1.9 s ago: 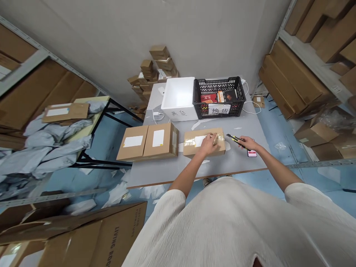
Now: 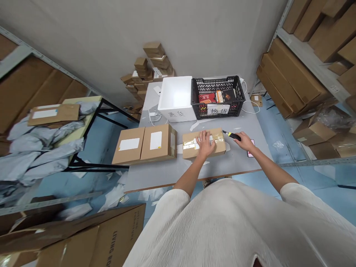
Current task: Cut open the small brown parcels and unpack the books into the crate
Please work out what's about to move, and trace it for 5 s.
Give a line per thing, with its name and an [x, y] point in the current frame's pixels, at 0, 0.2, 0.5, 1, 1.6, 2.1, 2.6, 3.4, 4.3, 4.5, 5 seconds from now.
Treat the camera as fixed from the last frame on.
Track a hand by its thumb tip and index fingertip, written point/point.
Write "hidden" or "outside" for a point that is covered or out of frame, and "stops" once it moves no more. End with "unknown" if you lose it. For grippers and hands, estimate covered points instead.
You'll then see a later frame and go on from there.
black and yellow utility knife: [233, 136] [225, 133] [208, 131] [218, 136] [224, 130] [223, 137] [230, 140] [233, 144] [231, 144] stops
left hand: [212, 141]/[210, 131] [209, 146]/[205, 137] [204, 153]/[201, 148] [202, 147]/[201, 141] [222, 150]/[216, 137] [213, 153]/[216, 139] [215, 157]/[217, 144] [215, 157]/[218, 142] [213, 143]/[213, 132] stops
right hand: [234, 139]/[233, 134] [226, 136]/[224, 132] [211, 134]/[209, 131] [219, 139]/[220, 136] [224, 133]/[225, 133] [223, 140]/[225, 141] [231, 142]/[233, 143] [232, 146]/[235, 147] [232, 146]/[229, 142] stops

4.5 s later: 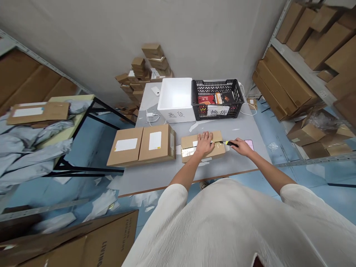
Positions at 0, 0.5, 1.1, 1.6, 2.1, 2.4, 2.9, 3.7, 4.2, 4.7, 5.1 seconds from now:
small brown taped parcel: [202, 146] [203, 146] [204, 146] [204, 145] [216, 153] [217, 151] [216, 142] [215, 152] [214, 142] stops
black and yellow utility knife: [230, 143] [230, 142] [227, 138] [224, 139] [238, 135] [237, 137] [235, 143] [237, 138] [233, 133] [213, 139] [206, 140]
left hand: [213, 143]/[212, 133] [213, 143]/[212, 134] [206, 150]/[204, 140] [202, 160]/[191, 145] [207, 149]/[201, 143] [205, 141]/[198, 135] [202, 150]/[198, 144] [198, 146]/[190, 141] [200, 149]/[202, 146] [202, 150]/[204, 144] [202, 150]/[204, 144]
right hand: [231, 146]/[228, 141] [232, 145]/[229, 140] [227, 141]/[227, 138] [223, 142]/[223, 139] [236, 136]/[237, 137] [235, 138]/[237, 139] [234, 144]/[235, 145] [235, 138]/[236, 139] [231, 136]/[231, 133] [213, 140]/[213, 140] [205, 142]/[207, 143]

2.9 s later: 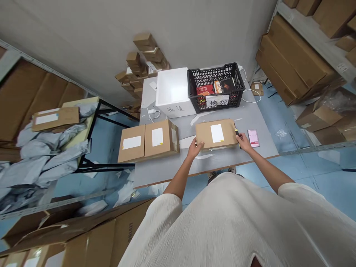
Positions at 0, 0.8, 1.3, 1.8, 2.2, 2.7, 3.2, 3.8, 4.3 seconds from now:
small brown taped parcel: [217, 134] [216, 144] [214, 134] stops
black and yellow utility knife: [237, 133] [238, 128] [233, 124] [212, 131] [206, 133] [205, 132] [206, 130] [215, 129] [231, 126]
left hand: [203, 143]/[199, 137] [199, 139]/[190, 134] [200, 142]/[203, 139] stops
right hand: [235, 135]/[237, 135] [236, 129]/[238, 129] [231, 127]/[232, 124] [213, 132]/[213, 133] [204, 134]/[207, 135] [204, 134]/[207, 135] [206, 132]/[209, 133] [214, 131]/[216, 132] [230, 129]/[233, 129]

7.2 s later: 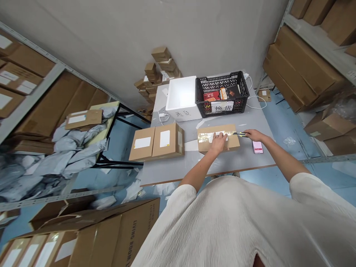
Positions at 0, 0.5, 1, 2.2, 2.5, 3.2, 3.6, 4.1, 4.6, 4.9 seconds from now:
small brown taped parcel: [218, 139] [218, 138] [218, 138] [218, 138] [218, 138] [217, 138] [214, 139] [214, 138] [212, 139] [207, 142]
black and yellow utility knife: [243, 134] [250, 136] [244, 138] [249, 130] [235, 127] [227, 128] [227, 136] [232, 128] [231, 130] [229, 139]
left hand: [227, 151]/[227, 137] [228, 146]/[227, 133] [223, 136]/[225, 129] [222, 136]/[221, 127] [220, 143]/[217, 132] [209, 145]/[209, 141] [212, 137]/[209, 132] [222, 144]/[219, 131] [215, 153]/[221, 135] [220, 153]/[221, 139]
right hand: [245, 136]/[243, 136] [248, 136]/[249, 137] [247, 141]/[244, 136] [250, 133]/[249, 128] [236, 131]/[235, 126] [228, 131]/[228, 130] [227, 139]/[228, 138] [231, 131]/[233, 131] [230, 132]/[232, 133] [227, 138]/[230, 140]

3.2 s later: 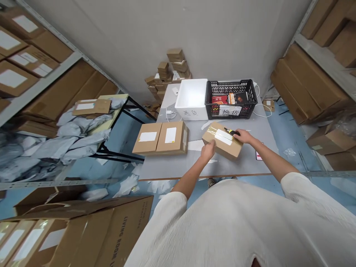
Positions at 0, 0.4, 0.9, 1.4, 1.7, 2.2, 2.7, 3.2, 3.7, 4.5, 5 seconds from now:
small brown taped parcel: [222, 140] [220, 140] [219, 140] [217, 141] [212, 143] stops
black and yellow utility knife: [233, 132] [232, 140] [238, 132] [236, 134] [235, 142] [240, 141] [236, 139] [239, 144] [243, 144] [240, 147] [238, 146]
left hand: [214, 147]/[214, 142] [217, 139]/[215, 133] [227, 147]/[225, 133] [219, 154]/[227, 138] [224, 155]/[226, 141] [224, 157]/[226, 144] [224, 157]/[226, 144] [224, 158]/[226, 145] [226, 152]/[227, 139] [224, 144]/[223, 131] [223, 142]/[222, 133]
right hand: [234, 135]/[234, 134] [233, 142]/[233, 141] [237, 135]/[238, 135] [236, 136]/[238, 137] [233, 141]/[235, 144] [240, 144]/[241, 144] [238, 140]/[236, 140] [240, 146]/[241, 147] [244, 146]/[245, 147] [242, 151]/[239, 145] [240, 149]/[238, 143]

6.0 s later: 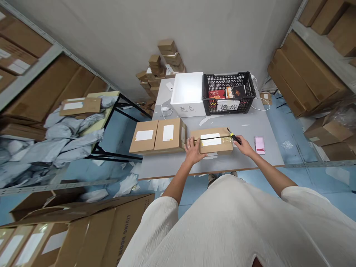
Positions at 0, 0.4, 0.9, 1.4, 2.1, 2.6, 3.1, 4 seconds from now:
small brown taped parcel: [211, 141] [219, 139] [219, 139] [219, 142] [219, 142] [218, 136] [218, 137] [218, 139]
black and yellow utility knife: [235, 138] [241, 128] [248, 134] [246, 142] [246, 146] stops
left hand: [208, 154]/[200, 138] [210, 141]/[201, 129] [211, 141]/[203, 131] [209, 147]/[202, 136] [210, 147]/[203, 136] [212, 142]/[204, 128] [211, 143]/[205, 131] [203, 138]/[204, 140]
right hand: [234, 141]/[234, 138] [238, 131]/[239, 128] [246, 135]/[247, 135] [243, 144]/[246, 142] [237, 132]/[237, 130] [233, 131]/[237, 121] [232, 133]/[234, 124] [231, 128]/[230, 126]

